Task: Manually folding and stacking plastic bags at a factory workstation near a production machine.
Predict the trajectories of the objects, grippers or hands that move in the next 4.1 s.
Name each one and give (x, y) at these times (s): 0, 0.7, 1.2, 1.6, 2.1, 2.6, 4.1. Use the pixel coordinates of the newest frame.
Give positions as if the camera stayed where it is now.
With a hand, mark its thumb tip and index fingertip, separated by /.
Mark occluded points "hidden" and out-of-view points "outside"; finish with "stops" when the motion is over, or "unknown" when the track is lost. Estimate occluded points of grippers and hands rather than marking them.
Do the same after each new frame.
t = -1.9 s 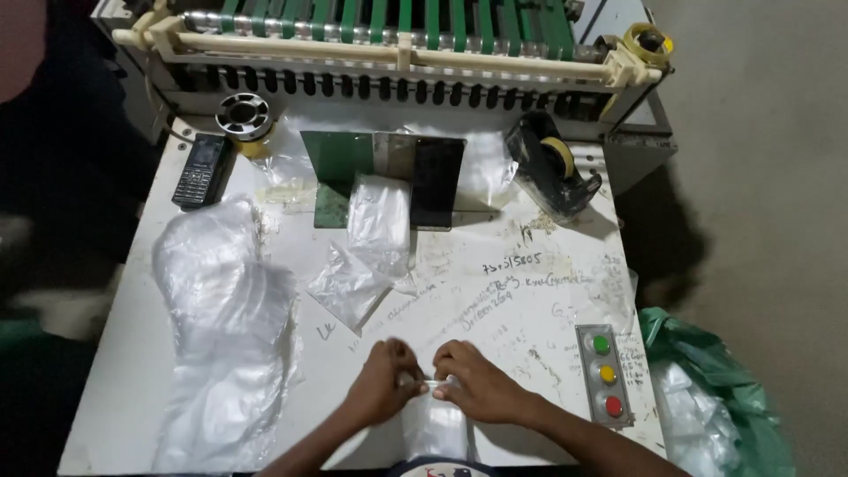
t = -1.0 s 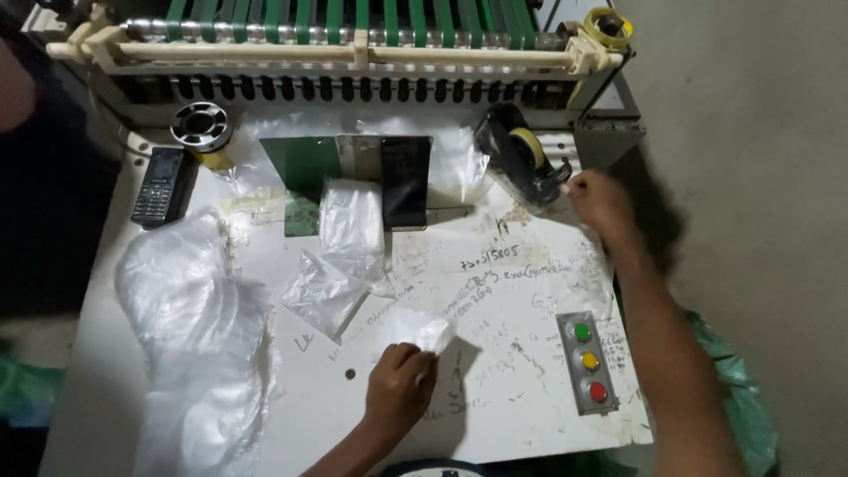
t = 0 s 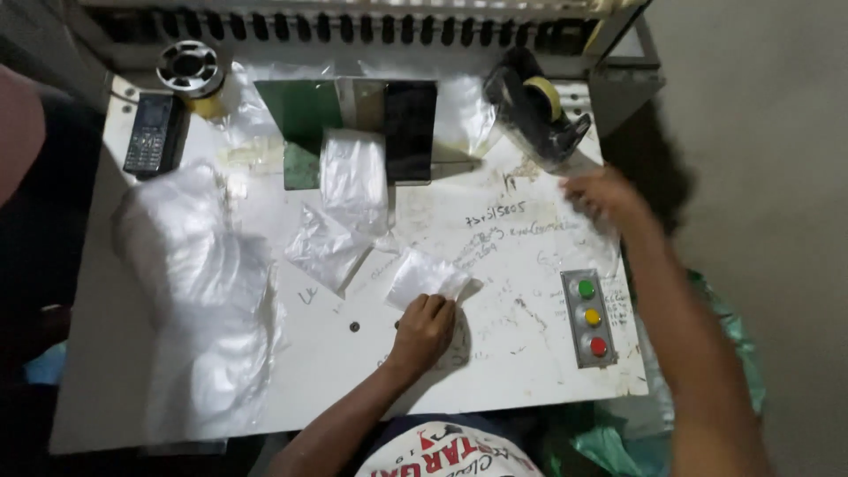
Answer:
packet of folded plastic bags: (428, 278) (356, 274) (350, 284) (714, 299) hidden hidden hidden
packet of folded plastic bags: (329, 248) (329, 248) (355, 318) (691, 318) hidden hidden hidden
bundle of clear plastic bags: (246, 114) (246, 114) (246, 114) (246, 114) (246, 114) (254, 106) (406, 298)
bundle of clear plastic bags: (462, 114) (462, 114) (462, 114) (462, 114) (462, 114) (439, 92) (475, 182)
left hand: (451, 309)/(451, 309) (333, 270)/(328, 261) (344, 303)/(335, 276) (430, 293)/(424, 275) (195, 130)/(211, 181) (253, 74)/(266, 83) (399, 300)/(408, 286)
right hand: (566, 185)/(569, 198) (359, 274)/(369, 243) (349, 319)/(347, 261) (739, 343)/(748, 323) (540, 205)/(544, 195) (428, 109)/(452, 103) (417, 301)/(413, 288)

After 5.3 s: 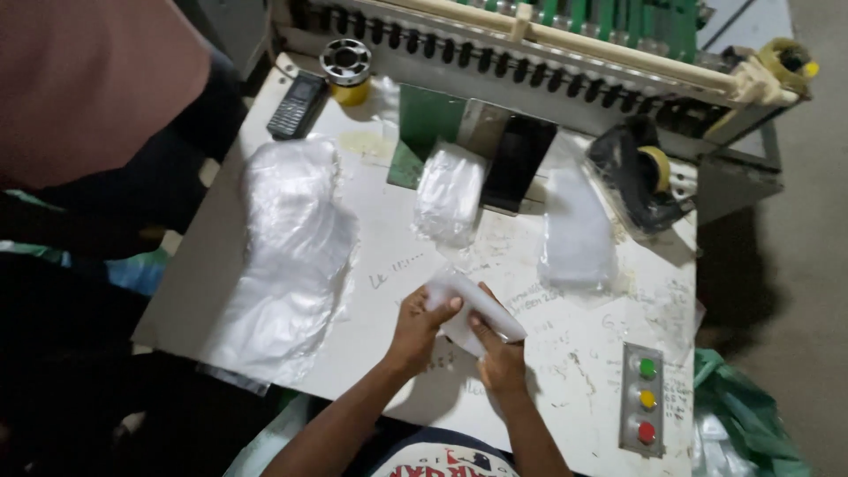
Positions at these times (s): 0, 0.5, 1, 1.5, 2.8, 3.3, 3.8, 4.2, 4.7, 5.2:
bundle of clear plastic bags: (470, 309) (491, 326) (625, 333) (515, 325) (504, 330) (509, 284) (483, 289) (453, 315) (426, 299) (400, 277)
bundle of clear plastic bags: (576, 225) (576, 225) (576, 225) (576, 225) (576, 225) (576, 225) (576, 225) (576, 225) (576, 225) (570, 244)
single clear plastic bag: hidden (285, 317) (494, 343) (454, 315) (495, 318) (506, 278) (488, 289) hidden hidden hidden
left hand: (462, 302)/(461, 292) (268, 308)/(270, 306) (470, 289)/(486, 300) (442, 324)/(432, 304) (480, 307)/(493, 295) (532, 321)/(535, 317) (504, 362)/(517, 351) (450, 302)/(453, 266) (415, 302)/(410, 267) (446, 290)/(431, 252)
right hand: (472, 318)/(480, 286) (499, 346)/(497, 309) (630, 338)/(640, 325) (507, 335)/(506, 316) (495, 356)/(503, 324) (522, 298)/(524, 294) (510, 300)/(508, 326) (532, 285)/(525, 273) (512, 273)/(500, 253) (568, 240)/(582, 234)

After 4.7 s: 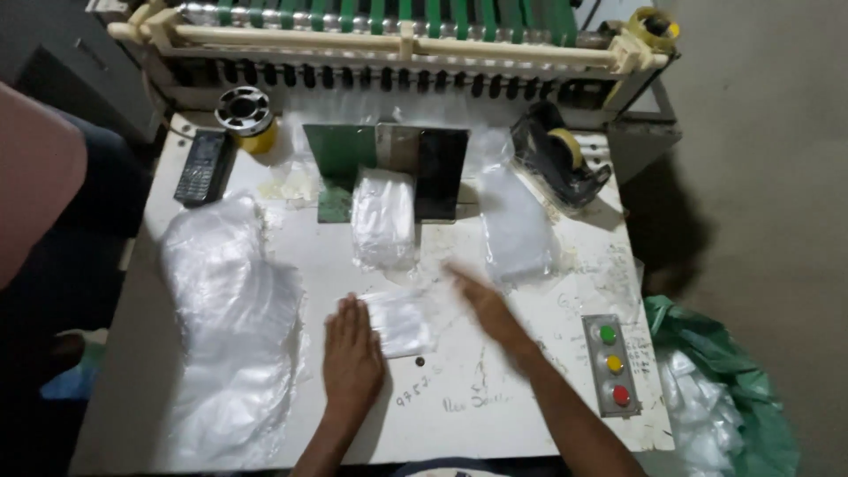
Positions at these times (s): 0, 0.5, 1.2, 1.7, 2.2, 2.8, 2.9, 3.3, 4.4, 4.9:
bundle of clear plastic bags: (390, 325) (354, 314) stops
bundle of clear plastic bags: (517, 228) (509, 239) (481, 322) (477, 307) (472, 317) (491, 325) (489, 331) (608, 321) (514, 326) (502, 318)
single clear plastic bag: hidden hidden hidden hidden hidden (246, 397) (251, 398) (470, 361) (453, 335) (499, 306)
left hand: (375, 335)/(362, 302) (399, 320)/(371, 290) (470, 331)/(476, 330) (456, 289)/(447, 270) (470, 308)/(463, 308) (225, 390)/(219, 389) (223, 388)/(219, 386) (464, 313)/(462, 331) (453, 321)/(439, 319) (472, 310)/(488, 291)
right hand: (461, 282)/(447, 265) (507, 235)/(519, 225) (527, 358)/(486, 328) (469, 344)/(465, 301) (468, 341)/(486, 304) (485, 330)/(491, 300) (485, 340)/(487, 313) (600, 326)/(605, 323) (515, 337)/(518, 330) (495, 342)/(495, 312)

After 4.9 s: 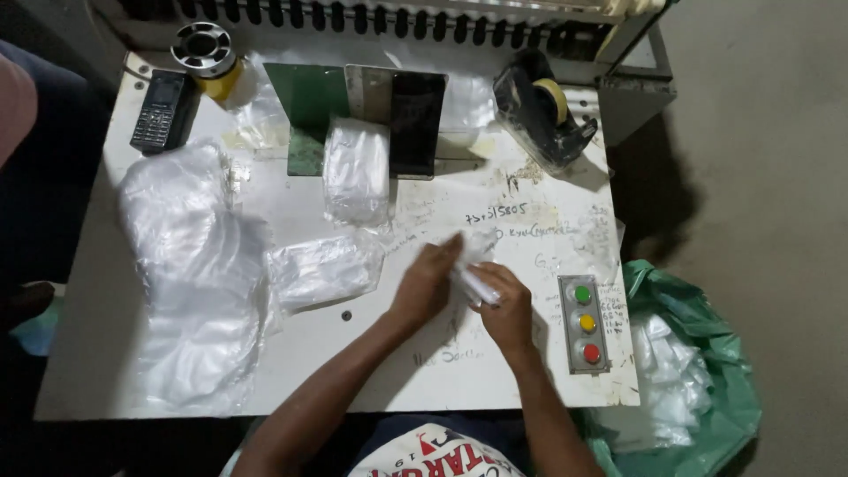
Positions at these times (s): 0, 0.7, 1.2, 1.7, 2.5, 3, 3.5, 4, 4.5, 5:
bundle of clear plastic bags: (325, 272) (325, 272) (325, 272) (325, 272) (325, 272) (325, 272) (325, 272) (325, 272) (325, 272) (431, 330)
bundle of clear plastic bags: (474, 274) (492, 232) (454, 270) (446, 258) (433, 375) (421, 331) (425, 256) (428, 254) (558, 294) hidden
single clear plastic bag: (472, 262) (492, 232) hidden hidden hidden hidden hidden hidden hidden hidden
left hand: (445, 267)/(461, 247) (484, 286)/(488, 282) (442, 301)/(444, 266) (469, 293)/(470, 291) (433, 354)/(423, 345) (410, 311)/(411, 319) (444, 285)/(442, 277) (451, 284)/(451, 282) (419, 286)/(408, 267) (407, 292)/(411, 307)
right hand: (467, 299)/(468, 268) (508, 254)/(484, 248) (516, 255)/(521, 228) (521, 271)/(507, 227) (448, 342)/(443, 340) (497, 256)/(484, 246) (585, 103)/(583, 109) (462, 261)/(464, 270) (537, 300)/(554, 295) (441, 340)/(435, 321)

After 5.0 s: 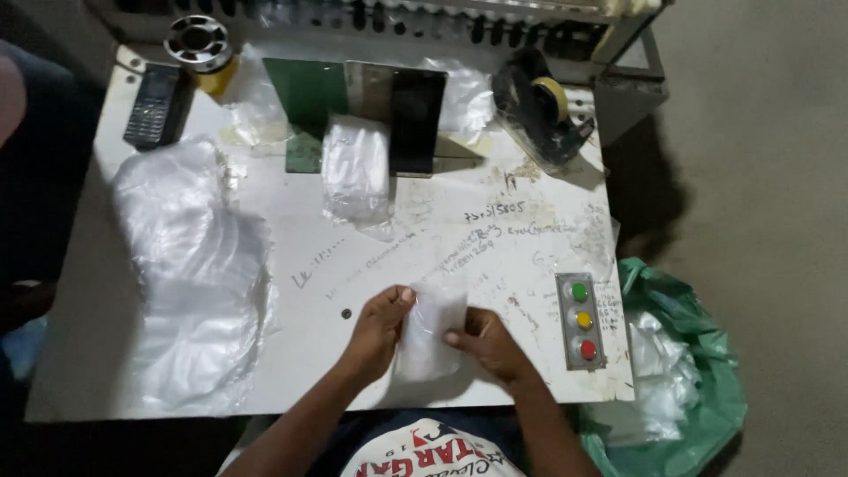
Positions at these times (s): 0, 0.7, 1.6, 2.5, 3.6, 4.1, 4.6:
bundle of clear plastic bags: (432, 329) (427, 366) (426, 377) (389, 263) (660, 305) hidden hidden
left hand: (411, 291)/(414, 306) (422, 347)/(411, 331) (413, 358)/(399, 367) (409, 289)/(408, 281) (423, 271)/(425, 252) (221, 131)/(232, 175) (257, 80)/(259, 103)
right hand: (444, 338)/(436, 320) (431, 338)/(421, 324) (441, 362)/(444, 361) (597, 148)/(598, 150) (652, 317)/(666, 344) (525, 205)/(534, 194) (479, 175)/(481, 167)

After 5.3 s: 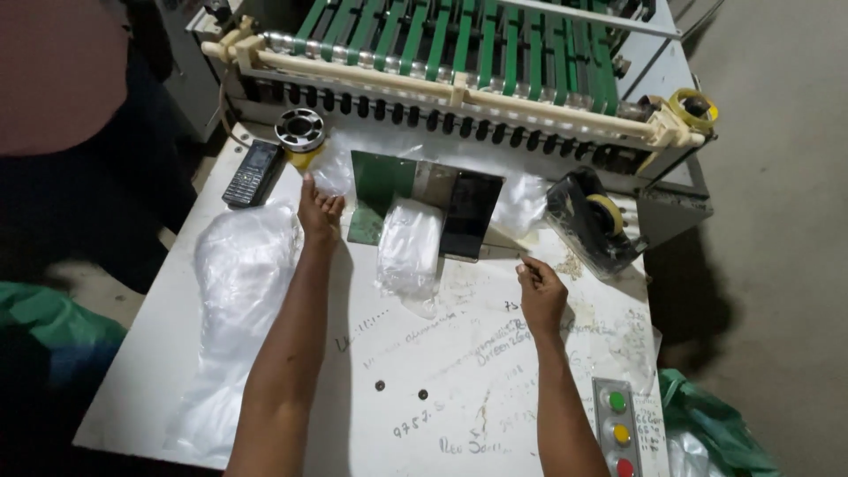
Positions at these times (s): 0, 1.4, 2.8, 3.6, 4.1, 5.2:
bundle of clear plastic bags: (334, 164) (331, 132) (462, 370) (434, 340) (459, 365) (500, 369)
bundle of clear plastic bags: (523, 201) (520, 195) (549, 313) stops
left hand: (307, 171)/(320, 185) (341, 148)/(319, 143) (439, 364)/(447, 368) (418, 349)/(395, 338) (386, 362)/(367, 322) (395, 315)/(455, 355)
right hand: (522, 268)/(523, 258) (528, 218)/(534, 198) (467, 384)/(467, 370) (439, 351)/(440, 342) (461, 377)/(479, 363) (504, 404)/(503, 364)

